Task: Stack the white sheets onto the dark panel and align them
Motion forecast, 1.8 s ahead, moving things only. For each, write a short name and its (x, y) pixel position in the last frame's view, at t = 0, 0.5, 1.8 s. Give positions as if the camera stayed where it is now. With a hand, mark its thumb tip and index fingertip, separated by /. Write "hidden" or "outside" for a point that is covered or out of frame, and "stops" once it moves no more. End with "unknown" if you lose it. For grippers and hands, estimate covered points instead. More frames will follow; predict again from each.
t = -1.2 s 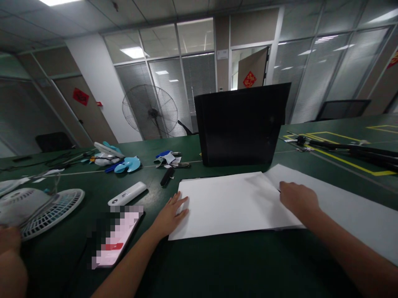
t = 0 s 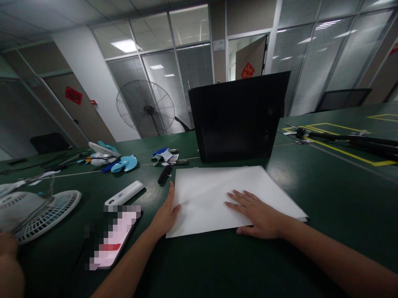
left hand: (179, 205)/(171, 184) (182, 206)/(184, 196) (168, 199)/(179, 194)
right hand: (240, 235)/(226, 203) (240, 234)/(225, 204) (249, 227)/(237, 221)

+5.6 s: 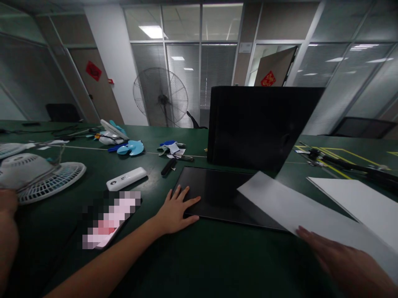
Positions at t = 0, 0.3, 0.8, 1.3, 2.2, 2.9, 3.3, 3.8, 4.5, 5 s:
white sheet: hidden hidden hidden hidden hidden (343, 183) (299, 188) (239, 199) stops
thin white sheet: hidden hidden hidden hidden hidden hidden (355, 201) (355, 201) (355, 201) (365, 213)
left hand: (197, 218)/(198, 198) (194, 223)/(185, 183) (193, 218)/(208, 202) (190, 216)/(192, 204) (189, 223)/(191, 199) (190, 223)/(191, 198) (190, 221)/(191, 195) (189, 208)/(186, 185) (191, 219)/(193, 197) (190, 219)/(193, 200)

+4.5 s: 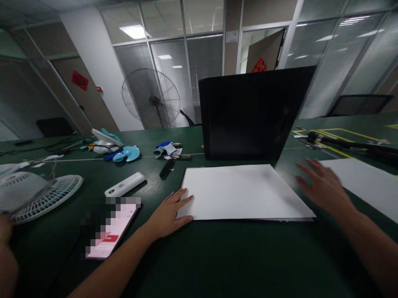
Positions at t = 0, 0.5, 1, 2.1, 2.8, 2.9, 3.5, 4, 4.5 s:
thin white sheet: (367, 182) (369, 191) (299, 208) (232, 196) (232, 196) (232, 196) hidden hidden hidden
thin white sheet: hidden hidden (372, 185) hidden (291, 176) (264, 182) (241, 192) stops
right hand: (299, 180)/(298, 169) (325, 192)/(323, 194) (268, 211)/(252, 203) unknown

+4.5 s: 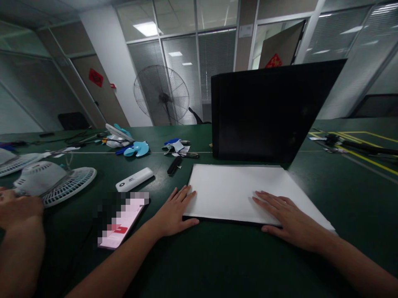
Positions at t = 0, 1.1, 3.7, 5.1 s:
dark flat panel: hidden hidden (382, 200) (317, 264)
thin white sheet: (249, 194) (248, 194) (384, 188) outside
left hand: (198, 221)/(197, 192) (198, 224)/(199, 194) (194, 210)/(197, 199) (188, 196)/(196, 189)
right hand: (264, 228)/(254, 198) (275, 233)/(258, 226) outside outside

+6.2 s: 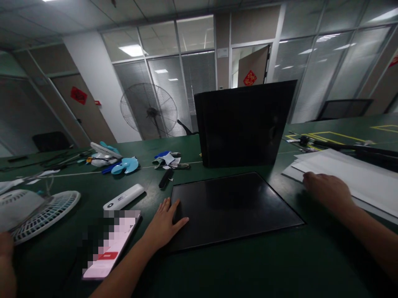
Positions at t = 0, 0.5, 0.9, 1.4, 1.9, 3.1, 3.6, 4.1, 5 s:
translucent greyish-white sheet: hidden hidden (341, 197) (277, 212) (263, 210) (232, 208) (235, 210) (225, 205) (228, 207)
thin white sheet: (354, 175) (354, 175) (354, 175) (354, 175) (354, 175) (354, 175) (354, 175) (354, 175) (358, 189)
left hand: (187, 218)/(178, 201) (183, 218)/(178, 200) (184, 217)/(177, 200) (189, 221)/(186, 201) (186, 219)/(188, 201) (187, 217)/(186, 207) (187, 219)/(190, 208) (180, 214)/(181, 204) (181, 215)/(181, 204)
right hand: (305, 181)/(307, 183) (295, 186)/(299, 181) (300, 186)/(301, 190) (249, 269)/(228, 239) (272, 198)/(268, 197) (269, 203)/(261, 196) (271, 195)/(270, 187) (279, 187)/(276, 183) (305, 190)/(310, 188)

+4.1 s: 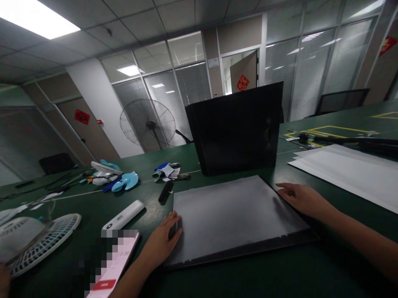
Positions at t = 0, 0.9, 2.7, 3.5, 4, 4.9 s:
thin white sheet: hidden hidden (344, 185) (344, 185) (344, 185) (298, 185)
thin white sheet: (354, 171) (364, 187) (256, 209) (233, 217) (227, 219) (227, 219)
right hand: (281, 190)/(278, 185) (310, 190)/(314, 187) (257, 223)/(249, 212) (260, 255)/(238, 241) (293, 189)/(291, 176) (278, 200)/(265, 187)

